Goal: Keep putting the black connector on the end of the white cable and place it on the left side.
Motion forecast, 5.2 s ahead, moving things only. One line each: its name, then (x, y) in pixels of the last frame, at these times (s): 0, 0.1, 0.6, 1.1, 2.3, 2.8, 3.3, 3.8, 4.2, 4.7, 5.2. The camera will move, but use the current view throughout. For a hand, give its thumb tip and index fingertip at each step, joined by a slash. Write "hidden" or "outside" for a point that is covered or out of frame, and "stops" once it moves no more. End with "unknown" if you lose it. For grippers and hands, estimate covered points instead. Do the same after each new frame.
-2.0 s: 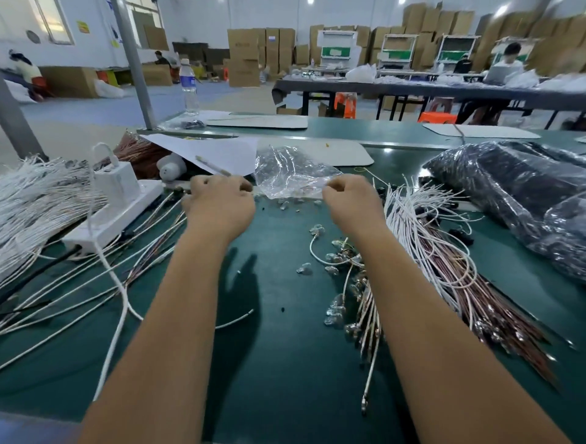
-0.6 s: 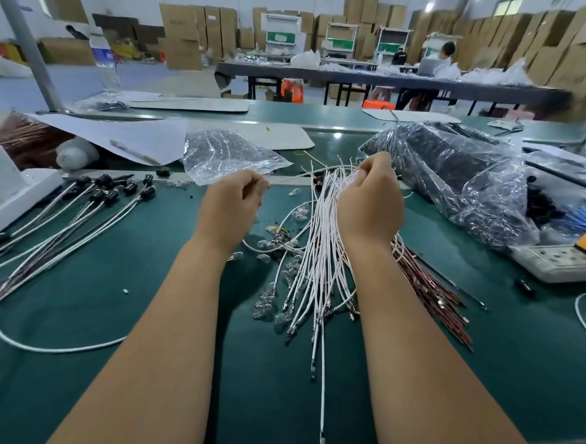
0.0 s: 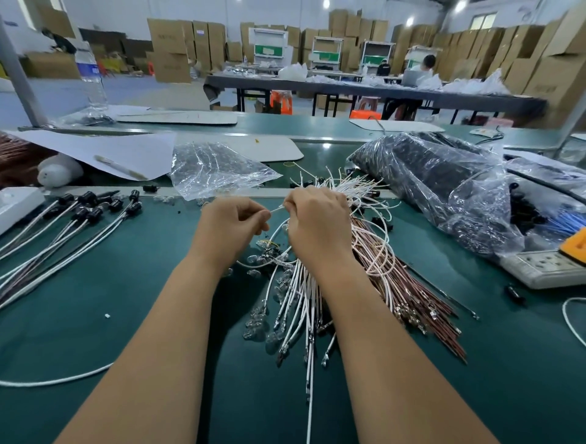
white cable with metal terminal: (277, 210) (276, 208) (342, 199) (335, 196) (279, 206) (289, 212) (287, 213) (255, 197) (248, 195) (158, 243) (143, 256)
black connector: hidden hidden hidden hidden (256, 203) (266, 207) (273, 207) (280, 202) (288, 199) (276, 207) (277, 208)
left hand: (266, 212)/(270, 217) (266, 210)/(267, 220) (283, 196)/(290, 194) (303, 197)/(307, 201) (253, 210)/(256, 196) (266, 215)/(263, 198) (266, 203)/(267, 206) (222, 194)/(229, 170) (209, 192)/(216, 194) (238, 209)/(252, 211) (247, 203)/(257, 208)
right hand: (296, 203)/(286, 202) (294, 202)/(286, 201) (353, 198)/(343, 194) (338, 197)/(332, 195) (290, 208)/(282, 207) (283, 208)/(276, 207) (276, 213)/(267, 202) (283, 203)/(281, 198) (296, 202)/(292, 195) (282, 207)/(278, 204) (279, 208)/(276, 207)

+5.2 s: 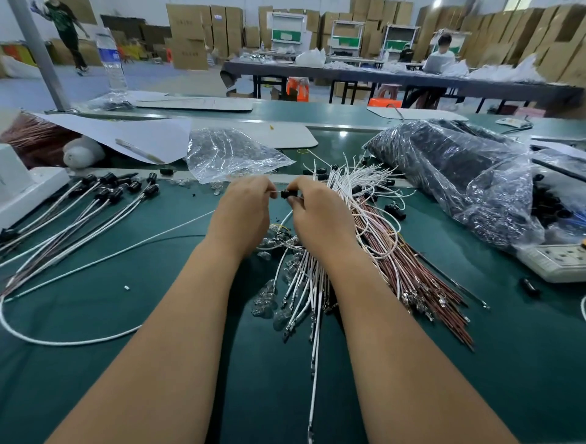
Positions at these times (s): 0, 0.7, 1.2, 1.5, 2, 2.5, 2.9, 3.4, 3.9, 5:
white cable with metal terminal: (160, 235) (143, 241) (142, 240) (145, 241) (146, 241) (143, 243) (145, 245) (157, 244) (165, 243) (145, 248)
black connector: (289, 193) (273, 184) (279, 186) (282, 188) (284, 187) (288, 185) (290, 186) (307, 193) (315, 205) (281, 183)
left hand: (260, 187)/(269, 193) (259, 184)/(265, 187) (268, 187)/(274, 187) (271, 189)/(278, 186) (273, 189)/(280, 187) (278, 188)/(280, 189) (281, 188)/(290, 183) (299, 193)/(300, 195) (308, 204)/(311, 207) (273, 183)/(274, 183)
right hand: (291, 193)/(288, 192) (300, 183)/(298, 180) (303, 178)/(296, 180) (304, 179)/(299, 186) (302, 180)/(299, 187) (303, 174)/(299, 185) (295, 185)/(292, 185) (351, 154)/(338, 155) (396, 217)/(398, 214) (339, 153)/(323, 145)

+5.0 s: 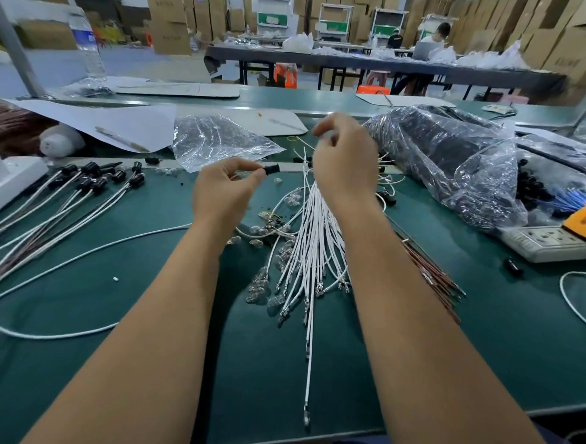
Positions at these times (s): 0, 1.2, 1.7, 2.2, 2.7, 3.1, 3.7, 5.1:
white cable with metal terminal: (133, 238) (117, 239) (131, 231) (126, 225) (135, 229) (131, 232) (132, 236) (124, 240)
black connector: (271, 169) (273, 180) (276, 177) (287, 179) (276, 182) (268, 176) (280, 179) (252, 174)
brown cable: (403, 233) (396, 232) (256, 177) (261, 176) (193, 206) (184, 214) (188, 218) (173, 226)
left hand: (263, 169)/(264, 170) (265, 179)/(265, 182) (265, 176)/(267, 172) (246, 190)/(252, 173) (268, 185)/(272, 178) (259, 181)/(259, 183) (272, 186)/(274, 190) (243, 179)/(245, 178)
right hand: (330, 138)/(314, 130) (295, 177)/(284, 174) (285, 180)/(276, 166) (298, 181)/(291, 175) (285, 181)/(277, 178) (297, 184)/(286, 176) (292, 173)/(289, 175) (256, 230)/(245, 227)

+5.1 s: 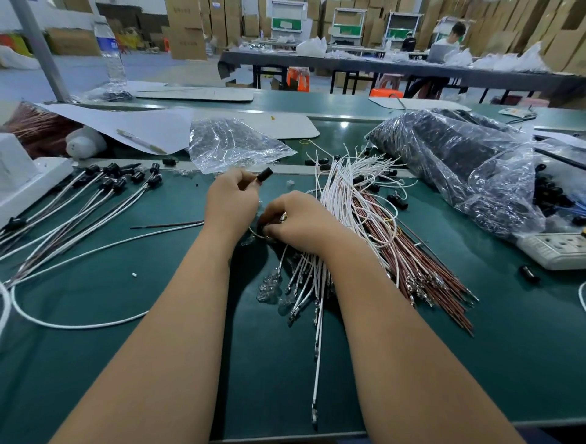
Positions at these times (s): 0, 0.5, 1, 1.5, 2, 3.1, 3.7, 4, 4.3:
white cable with metal terminal: (142, 236) (150, 234) (154, 230) (156, 225) (155, 224) (154, 228) (153, 227) (144, 232) (85, 229)
black connector: (265, 175) (281, 176) (284, 174) (288, 174) (291, 181) (289, 188) (289, 181) (294, 173) (171, 175)
brown cable: (188, 224) (190, 223) (202, 212) (200, 211) (199, 211) (201, 211) (198, 213) (268, 182) (91, 231)
left hand: (256, 179)/(258, 179) (274, 179)/(282, 180) (279, 176)/(288, 174) (275, 178)/(284, 179) (280, 179)/(283, 187) (282, 187)/(284, 197) (281, 180)/(287, 188) (254, 189)/(262, 199) (177, 184)/(147, 153)
right hand: (268, 230)/(257, 227) (296, 176)/(294, 172) (304, 163)/(297, 163) (302, 166)/(301, 167) (299, 175)/(298, 176) (296, 184)/(297, 187) (299, 178)/(297, 178) (304, 172)/(301, 165) (313, 177)/(306, 169)

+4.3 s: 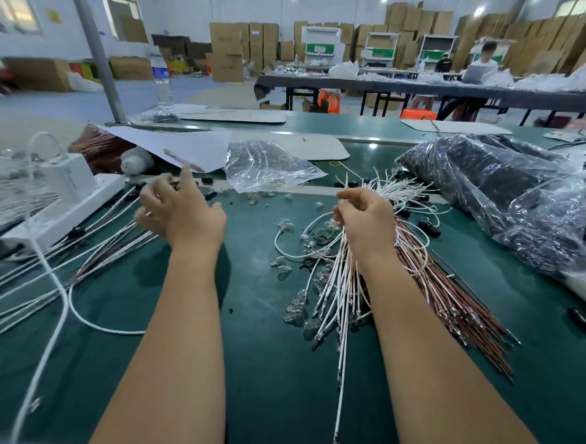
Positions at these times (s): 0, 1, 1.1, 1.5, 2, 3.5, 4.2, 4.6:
white cable with metal terminal: (133, 243) (153, 235) stops
brown cable: (137, 244) (156, 237) stops
white cable with metal terminal: hidden (348, 197) (346, 177) (361, 198) (323, 203) (338, 206) (327, 215) (330, 207)
black connector: hidden hidden hidden hidden hidden (369, 186) (322, 207) (314, 204)
left hand: (214, 203)/(190, 174) (301, 205)/(311, 170) (301, 196)/(317, 165) (295, 198)/(306, 204) (297, 204)/(306, 204) (315, 209)/(320, 208) (315, 209)/(319, 205) (305, 208)/(316, 201)
right hand: (343, 202)/(337, 194) (361, 202)/(353, 201) (349, 197)/(339, 194) (374, 198)/(367, 186) (343, 198)/(339, 205) (362, 196)/(367, 178) (334, 216)/(318, 206) (349, 215)/(335, 187)

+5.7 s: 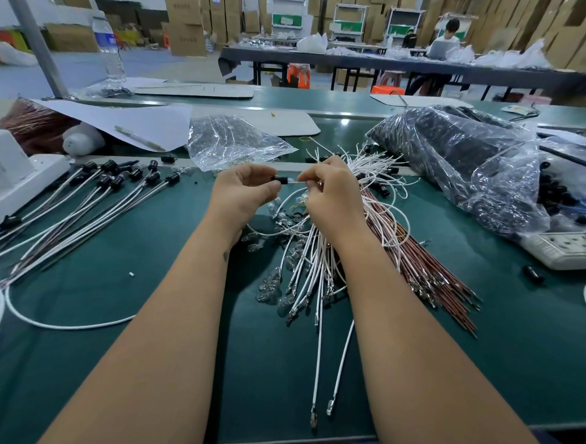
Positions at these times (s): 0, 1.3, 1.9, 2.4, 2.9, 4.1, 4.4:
white cable with metal terminal: (316, 184) (295, 183) (297, 180) (301, 189) (281, 181) (260, 177) (176, 224)
black connector: (280, 180) (279, 175) (278, 175) (288, 185) (293, 184) (303, 180) (290, 184)
left hand: (278, 188)/(276, 175) (273, 180)/(274, 169) (273, 181)/(273, 165) (283, 192)/(281, 173) (273, 180)/(275, 167) (237, 190)/(251, 177) (275, 181)/(292, 174)
right hand: (311, 180)/(297, 179) (305, 184)/(296, 167) (308, 182)/(300, 163) (303, 182)/(298, 165) (297, 184)/(296, 181) (313, 183)/(309, 178) (298, 184)/(295, 180)

